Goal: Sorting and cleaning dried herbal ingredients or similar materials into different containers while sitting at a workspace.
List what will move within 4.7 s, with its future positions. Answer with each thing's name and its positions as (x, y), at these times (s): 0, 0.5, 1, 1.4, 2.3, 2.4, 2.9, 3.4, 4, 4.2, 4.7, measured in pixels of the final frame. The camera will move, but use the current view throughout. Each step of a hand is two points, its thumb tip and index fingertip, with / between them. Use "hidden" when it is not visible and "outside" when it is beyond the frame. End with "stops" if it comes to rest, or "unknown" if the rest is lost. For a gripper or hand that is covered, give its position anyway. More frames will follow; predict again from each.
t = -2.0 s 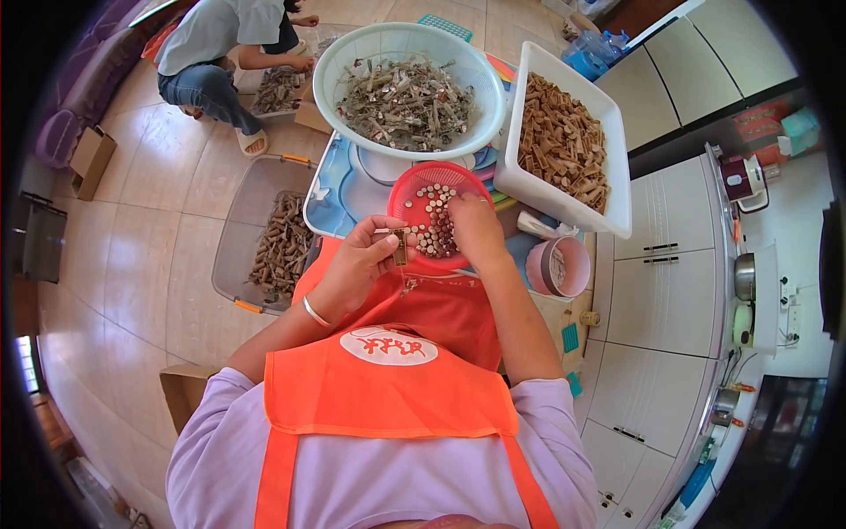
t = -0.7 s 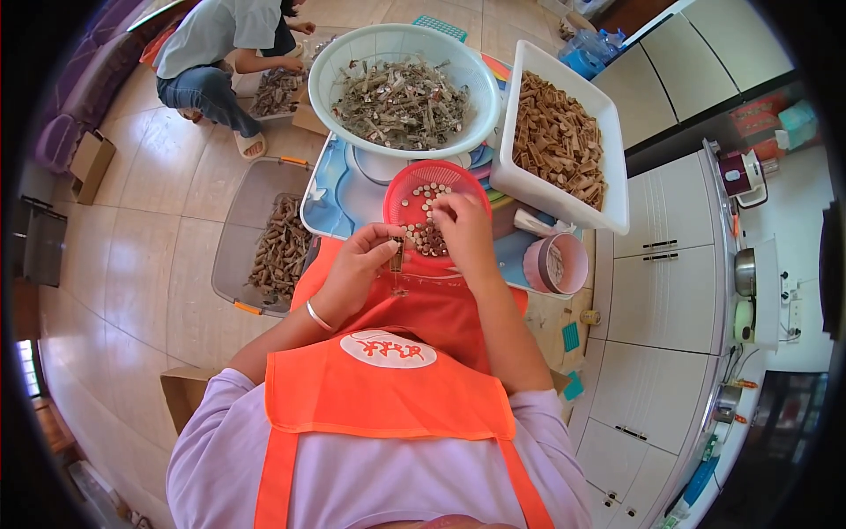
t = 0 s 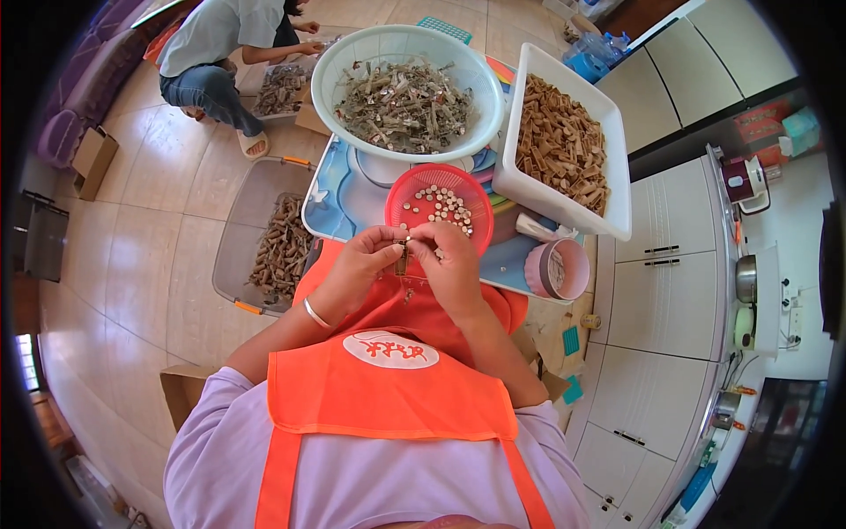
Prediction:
brown casing with wired LED strip: (400, 259) (398, 276) (396, 255) (404, 264) (419, 324) (419, 327) (425, 305) (421, 253) (411, 253) (398, 247) (398, 244)
left hand: (397, 244)/(406, 235) (398, 261)/(405, 254) (392, 240)/(400, 232) (400, 245)/(408, 237) (423, 314)/(430, 306) (423, 317)/(431, 310) (423, 295)/(432, 288) (414, 236)/(425, 229) (406, 238)/(415, 232) (395, 236)/(404, 226) (393, 231)/(401, 222)
right hand: (415, 242)/(419, 233) (416, 259)/(415, 249) (421, 206)/(424, 203) (414, 248)/(419, 242) (429, 315)/(441, 304) (430, 316)/(441, 304) (436, 294)/(442, 288) (546, 275)/(554, 264) (536, 273)/(542, 263) (527, 274)/(534, 265) (550, 158)/(547, 155)

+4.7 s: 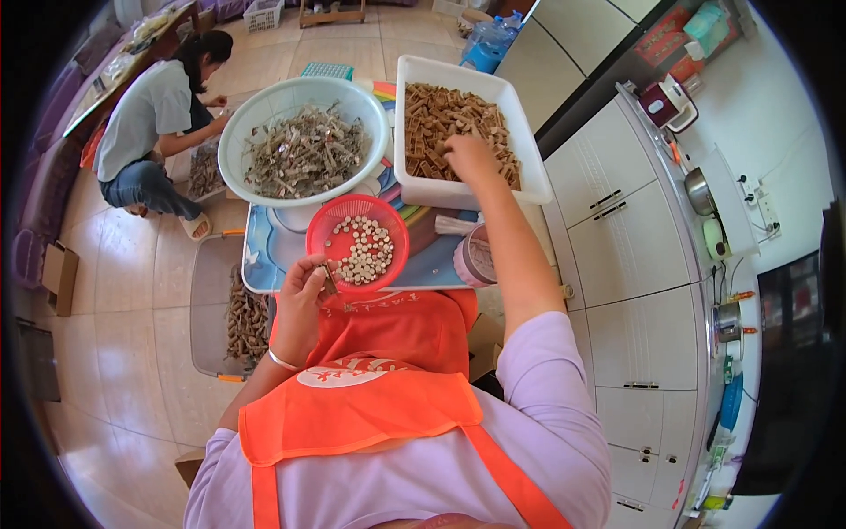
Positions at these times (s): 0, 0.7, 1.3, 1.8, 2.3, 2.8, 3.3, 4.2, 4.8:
brown casing with wired LED strip: (328, 279) (377, 279) (374, 299) (381, 281) (376, 280) (386, 282) (389, 299) (376, 293) (376, 293)
brown plastic cover: hidden hidden (391, 278) (392, 275) (380, 278) (386, 280) (389, 298) (376, 293) (376, 293)
left hand: (320, 269)/(325, 259) (370, 265)/(382, 254) (369, 285)/(383, 277) (374, 275)/(380, 257) (381, 283)/(379, 265) (379, 284)/(380, 259) (385, 308)/(385, 284) (363, 278)/(377, 265) (364, 280)/(377, 267)
right hand: (453, 154)/(451, 153) (408, 232)/(413, 217) (398, 287)/(402, 271) (395, 290)/(399, 275) (385, 299)/(389, 279) (391, 301)/(392, 275) (390, 310)/(391, 290) (487, 245)/(482, 241) (474, 241)/(469, 238)

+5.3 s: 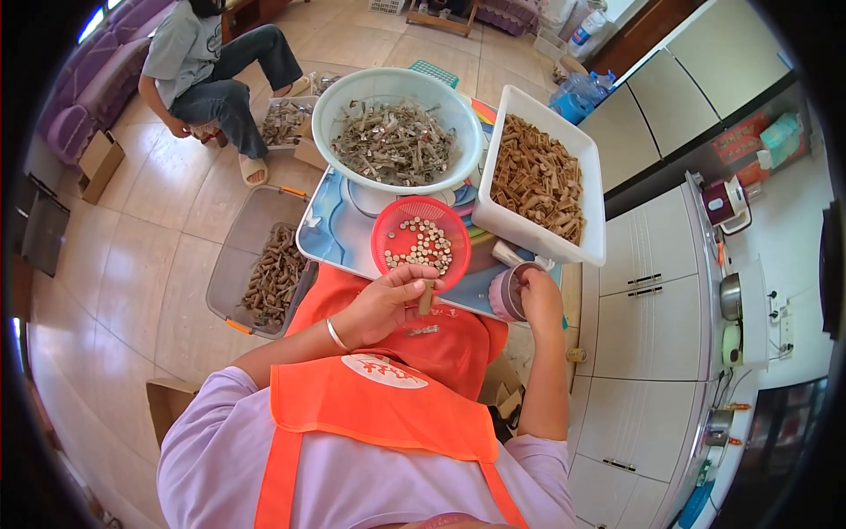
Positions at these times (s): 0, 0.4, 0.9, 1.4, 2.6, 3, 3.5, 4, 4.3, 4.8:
brown casing with wired LED strip: (426, 298) (423, 293) (420, 295) (404, 285) (422, 294) (437, 280) (437, 281) (437, 283) (432, 286) (422, 280)
brown plastic cover: (426, 298) (423, 293) (420, 295) (404, 285) (422, 294) (437, 280) (437, 281) (437, 283) (432, 286) (422, 280)
tiny screw: hidden hidden hidden hidden hidden (471, 282) (453, 273) hidden hidden hidden
left hand: (421, 282)/(435, 275) (418, 279)/(430, 273) (416, 275)/(429, 270) (400, 269)/(413, 269) (415, 285)/(429, 273) (432, 267)/(448, 256) (432, 267)/(451, 260) (430, 269)/(448, 262) (428, 272)/(444, 266) (418, 267)/(436, 261)
right hand: (527, 285)/(524, 279) (539, 280)/(540, 275) (460, 274)/(464, 253) (354, 211)/(341, 160) (517, 317)/(522, 306) (476, 287)/(483, 283) (460, 279)/(465, 277) (456, 281)/(461, 278) (450, 285)/(456, 281) (439, 282)/(443, 275)

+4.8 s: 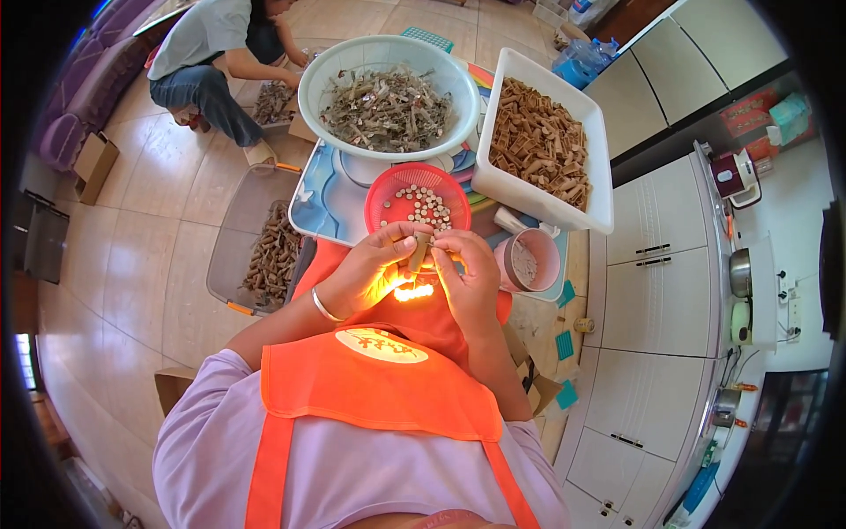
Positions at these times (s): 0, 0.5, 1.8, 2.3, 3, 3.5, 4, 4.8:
brown plastic casing: hidden hidden hidden hidden hidden (389, 275) (376, 288) (383, 285)
wired LED strip with circuit board: hidden hidden hidden hidden hidden hidden (414, 70) (405, 89)
left hand: (414, 237)/(432, 231) (406, 248)/(422, 238) (356, 233)/(362, 223) (421, 243)/(430, 239) (401, 227)/(416, 212) (395, 251)/(416, 246) (383, 277)/(401, 267) (395, 272)/(411, 266)
right hand: (436, 252)/(440, 245) (428, 255)/(431, 251) (524, 134)/(527, 130) (525, 152)/(524, 146) (493, 168)/(491, 154) (399, 114)/(405, 102) (423, 75)/(424, 66) (474, 75)/(476, 69)

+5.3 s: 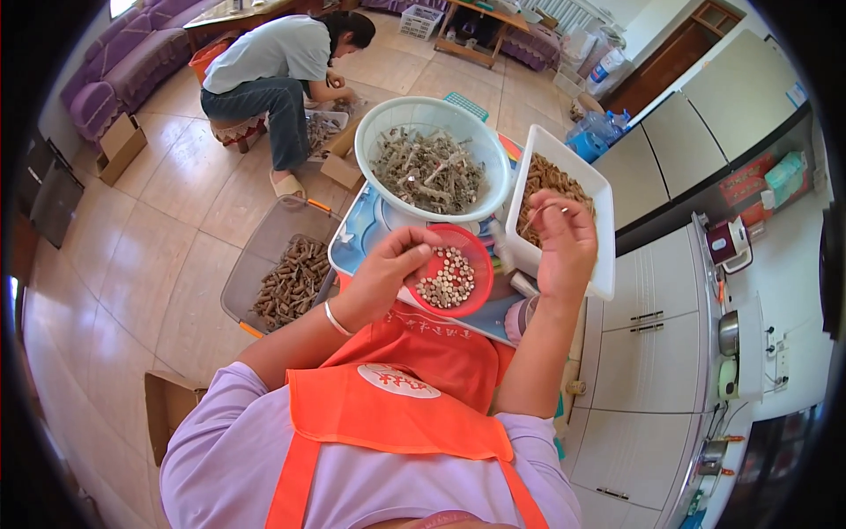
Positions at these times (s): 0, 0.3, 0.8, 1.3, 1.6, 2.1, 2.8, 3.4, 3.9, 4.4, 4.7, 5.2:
wired LED strip with circuit board: (453, 248) (451, 315) (481, 341) (472, 351) (469, 358) (445, 347) (432, 352) (432, 354) (435, 353) hidden hidden hidden
left hand: (428, 249)/(438, 246) (473, 280)/(473, 269) (472, 288)/(471, 283) (471, 308)/(470, 302) (466, 303)/(467, 295) (437, 270)/(462, 280) (441, 286)/(450, 276) (423, 261)/(459, 269) (449, 303)/(468, 284) (441, 315)/(461, 290) (446, 323)/(458, 302) (448, 318)/(459, 300)
right hand: (547, 211)/(550, 203) (495, 275)/(501, 269) (503, 295)/(512, 293) (468, 316)/(475, 306) (465, 313)/(466, 305) (455, 301)/(457, 299) (441, 307)/(448, 307) (442, 311)/(449, 308) (446, 315)/(451, 305) (448, 321)/(454, 306) (449, 328)/(455, 314) (451, 328)/(456, 314)

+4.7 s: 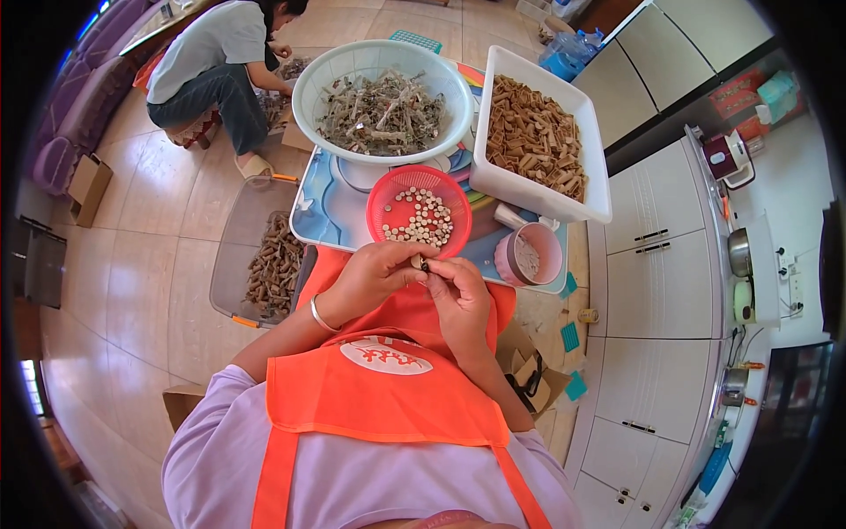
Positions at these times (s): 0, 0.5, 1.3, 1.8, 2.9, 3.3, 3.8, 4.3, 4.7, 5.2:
brown plastic casing: (420, 263) (417, 256) (424, 258) (389, 250) (395, 251) (393, 260) (390, 254) (392, 254) (391, 266) (379, 251)
wired LED strip with circuit board: hidden hidden (407, 329) hidden (392, 289) (390, 299) (390, 296) (392, 294) (388, 305) (385, 294)
left hand: (423, 276)/(431, 251) (423, 270)/(433, 248) (414, 256)/(426, 240) (386, 249)/(399, 235) (393, 242)/(399, 229) (393, 247)/(400, 237) (385, 240)/(391, 229) (388, 240)/(394, 229) (393, 253)/(399, 243) (375, 238)/(382, 228)
right hand: (427, 281)/(430, 264) (429, 281)/(430, 264) (440, 278)/(447, 268) (407, 281)/(405, 261) (406, 241)/(411, 232) (411, 242)/(413, 234) (433, 204)/(429, 200) (405, 236)/(411, 226) (406, 251)/(403, 237) (395, 207)/(394, 201)

